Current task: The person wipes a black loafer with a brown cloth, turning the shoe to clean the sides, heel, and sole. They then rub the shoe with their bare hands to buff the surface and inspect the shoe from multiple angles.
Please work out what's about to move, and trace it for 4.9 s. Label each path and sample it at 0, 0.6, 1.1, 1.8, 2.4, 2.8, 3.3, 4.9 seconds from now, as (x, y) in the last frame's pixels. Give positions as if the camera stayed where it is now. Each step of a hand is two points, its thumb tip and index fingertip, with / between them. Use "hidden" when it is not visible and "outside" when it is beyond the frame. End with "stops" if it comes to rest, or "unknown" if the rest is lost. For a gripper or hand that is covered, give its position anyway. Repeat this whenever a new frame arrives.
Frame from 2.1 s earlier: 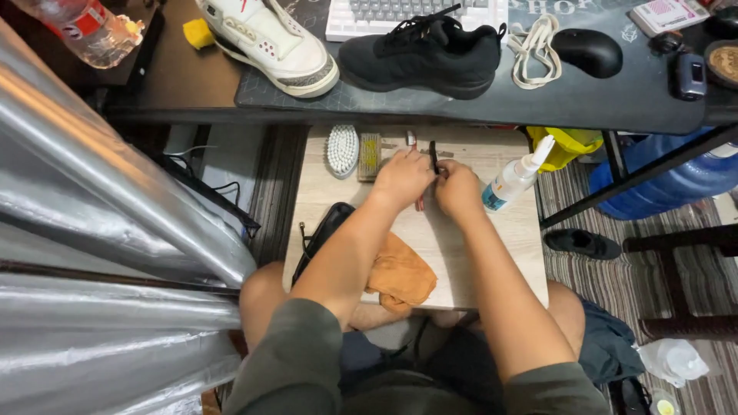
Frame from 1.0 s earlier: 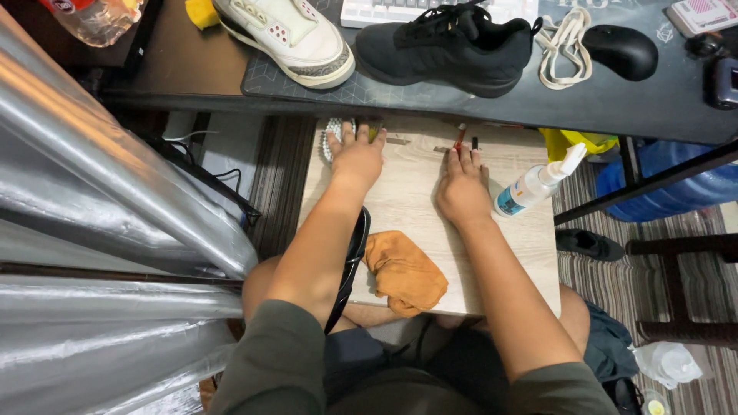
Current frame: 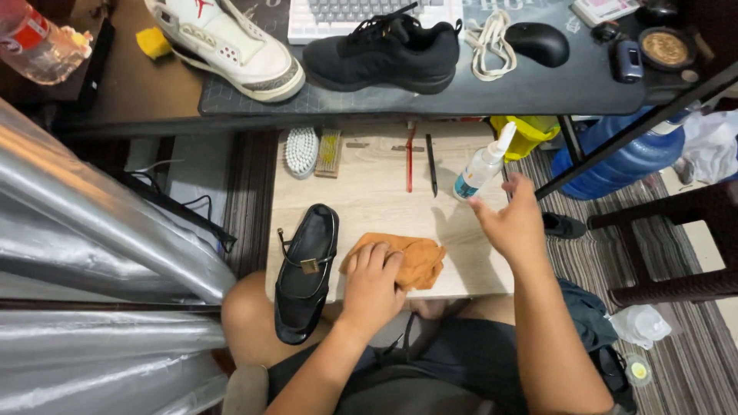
black loafer with buckle strap: (307, 272) (307, 272) (307, 272) (307, 272) (307, 272) (307, 272) (307, 272) (249, 281)
orange-brown cloth: (406, 261) (407, 259) (408, 258) (408, 259) (405, 251) (452, 278) (455, 273) (328, 275)
spray bottle with blue label: (481, 168) (484, 126) (490, 130) stops
red toothbrush: (409, 158) (409, 158) (406, 138) (394, 149) (412, 153) stops
black toothbrush: (431, 164) (431, 164) (417, 154) (402, 144) (423, 146) stops
left hand: (399, 286)/(400, 256) (395, 283)/(403, 255) (396, 279)/(404, 253) (397, 280)/(406, 254) (391, 226)/(378, 228) (419, 273)/(420, 264) (417, 253)/(425, 247) (284, 321)/(195, 279)
right hand: (474, 201)/(513, 176) (471, 158)/(499, 153) (412, 159)/(414, 140) (412, 146)/(399, 145) (430, 274)/(400, 227) (486, 239)/(473, 254) (487, 273)/(479, 250) (278, 308)/(281, 277)

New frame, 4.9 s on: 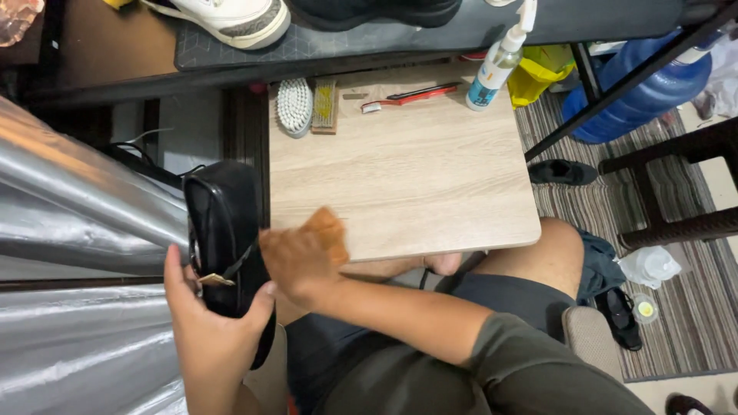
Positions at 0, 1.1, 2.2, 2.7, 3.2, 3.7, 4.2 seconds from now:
black loafer with buckle strap: (228, 248) (293, 251) (319, 226) (328, 228) (332, 215) (323, 221) (323, 221)
orange-brown cloth: (323, 237) (355, 212) (318, 252) (379, 181) (439, 247) (429, 279) (413, 311)
left hand: (269, 286)/(171, 249) (269, 279)/(280, 228) (315, 223)/(320, 212) (334, 227)/(317, 202) (356, 230)/(300, 193) (375, 280)/(380, 259) (382, 278)/(370, 262)
right hand: (272, 273)/(273, 242) (318, 247)/(314, 225) (341, 274)/(322, 260) (391, 206)/(386, 196) (446, 244)/(453, 229) (487, 233)/(487, 243) (447, 327)/(432, 315)

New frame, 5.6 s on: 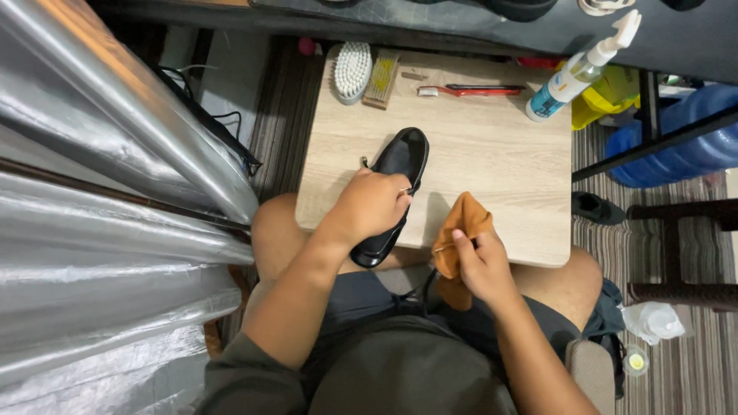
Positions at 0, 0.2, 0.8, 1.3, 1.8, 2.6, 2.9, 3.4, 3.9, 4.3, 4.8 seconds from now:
black loafer with buckle strap: (392, 194) (392, 217) (400, 229) (397, 219) (396, 222) (406, 223) (402, 225) (408, 233) stops
orange-brown cloth: (459, 240) (446, 227) (436, 212) (418, 224) (448, 218) (472, 223) (458, 217) (449, 231) (438, 202) (443, 225) (443, 228)
left hand: (410, 200)/(404, 198) (428, 193)/(413, 205) (433, 165)/(419, 174) (411, 156)/(424, 170) (404, 153)/(416, 172) (407, 175)/(423, 201) (413, 170)/(415, 191) (425, 181)/(429, 197) (411, 175)/(417, 189) (416, 169)/(423, 195) (416, 166)/(426, 190)
right hand: (459, 232)/(458, 223) (440, 229)/(446, 236) (428, 226)/(428, 232) (423, 243)/(432, 247) (450, 225)/(449, 226) (476, 202)/(477, 207) (468, 199)/(457, 214) (452, 180)/(449, 184) (433, 196)/(428, 198) (437, 171)/(431, 171) (429, 179)/(422, 173)

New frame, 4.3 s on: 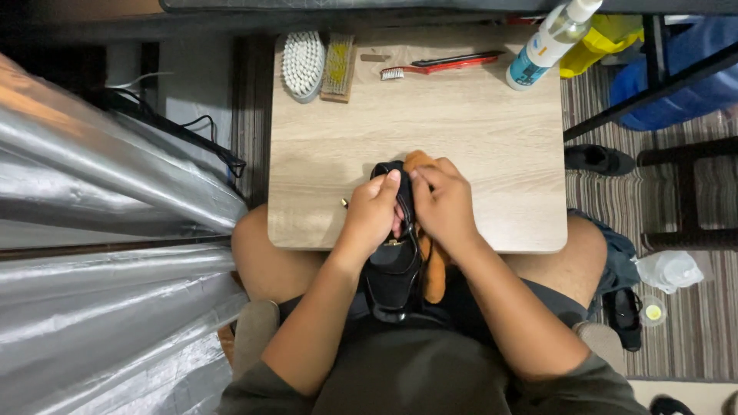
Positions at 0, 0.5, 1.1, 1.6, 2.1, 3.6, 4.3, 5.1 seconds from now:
black loafer with buckle strap: (393, 244) (391, 248) (400, 236) hidden hidden (387, 218) (405, 215) (391, 207)
orange-brown cloth: (429, 236) (429, 241) (506, 241) (440, 252) (443, 261) (445, 232) (473, 221) (471, 236)
left hand: (394, 176)/(406, 202) (392, 174)/(407, 198) (380, 191)/(401, 187) (389, 226)/(438, 256) (397, 237)/(452, 245) (320, 196)/(332, 214) (416, 261)/(389, 203) (443, 220)/(415, 164)
right hand: (415, 178)/(409, 178) (407, 190)/(399, 183) (526, 230)/(523, 204) (417, 258)/(441, 230) (465, 223)/(457, 234) (439, 217)/(443, 223) (482, 201)/(483, 199) (461, 171)/(455, 162)

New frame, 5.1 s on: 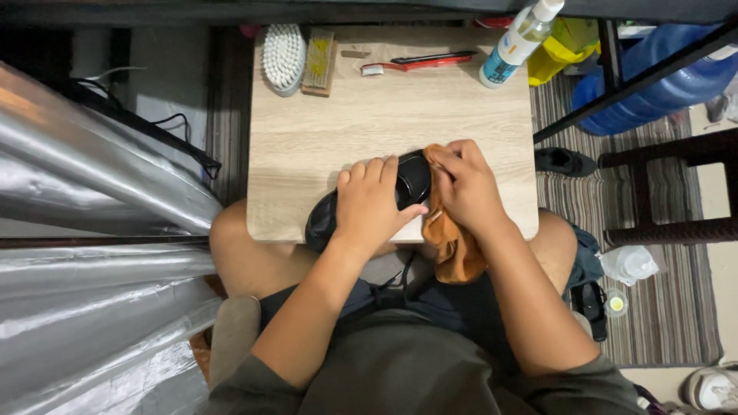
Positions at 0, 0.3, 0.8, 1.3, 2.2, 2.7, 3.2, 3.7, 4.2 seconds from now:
orange-brown cloth: (447, 228) (445, 226) (447, 227) (451, 228) (403, 255) (410, 250) (409, 236) (447, 252) (500, 267)
left hand: (420, 214)/(393, 158) (420, 209)/(393, 155) (417, 209)/(395, 157) (417, 211)/(398, 159) (422, 184)/(391, 152) (416, 180)/(390, 153) (415, 182)/(390, 156) (428, 200)/(412, 169) (383, 192)/(382, 185)
right hand: (438, 166)/(432, 156) (437, 169)/(430, 161) (430, 155)/(420, 151) (420, 151)/(413, 148) (421, 211)/(413, 200) (428, 197)/(421, 191) (437, 199)/(434, 194) (485, 233)/(480, 229) (529, 237)/(525, 251)

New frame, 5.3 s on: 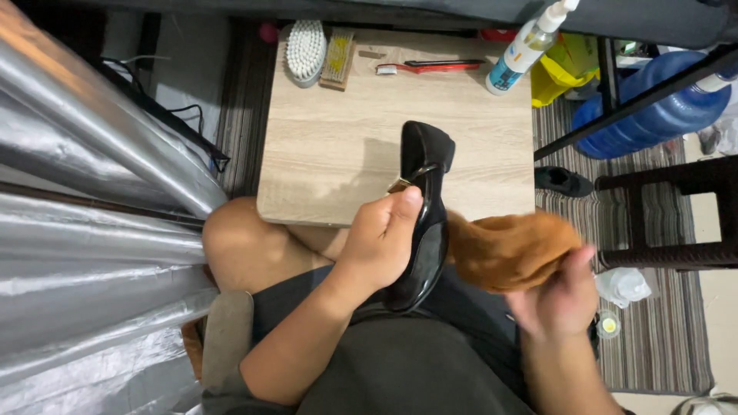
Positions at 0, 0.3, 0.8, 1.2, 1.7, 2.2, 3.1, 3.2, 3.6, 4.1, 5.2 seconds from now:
black loafer with buckle strap: (421, 217) (428, 205) (427, 213) (434, 204) (442, 242) (433, 245) (430, 253) (423, 258) (409, 255) (366, 190) (414, 183)
orange-brown cloth: (511, 250) (458, 259) (466, 246) (449, 270) (479, 223) (515, 188) (488, 230) (481, 224) (517, 209) (437, 271) (483, 232)
left hand: (413, 191)/(397, 232) (431, 202)/(417, 239) (445, 213)/(416, 245) (441, 206)/(412, 240) (438, 228)/(430, 259) (427, 228)/(419, 256) (421, 222)/(410, 194) (410, 220)/(431, 200) (382, 208)/(452, 235) (352, 159)/(338, 164) (358, 221)/(342, 165)
right hand: (586, 256)/(533, 252) (434, 317)/(424, 293) (459, 310)/(441, 288) (424, 344)/(406, 321) (472, 280)/(464, 262) (477, 237)/(484, 187) (517, 174)/(499, 171) (506, 174)/(489, 177) (574, 164)/(547, 162) (411, 282)/(430, 216) (499, 180)/(490, 165)

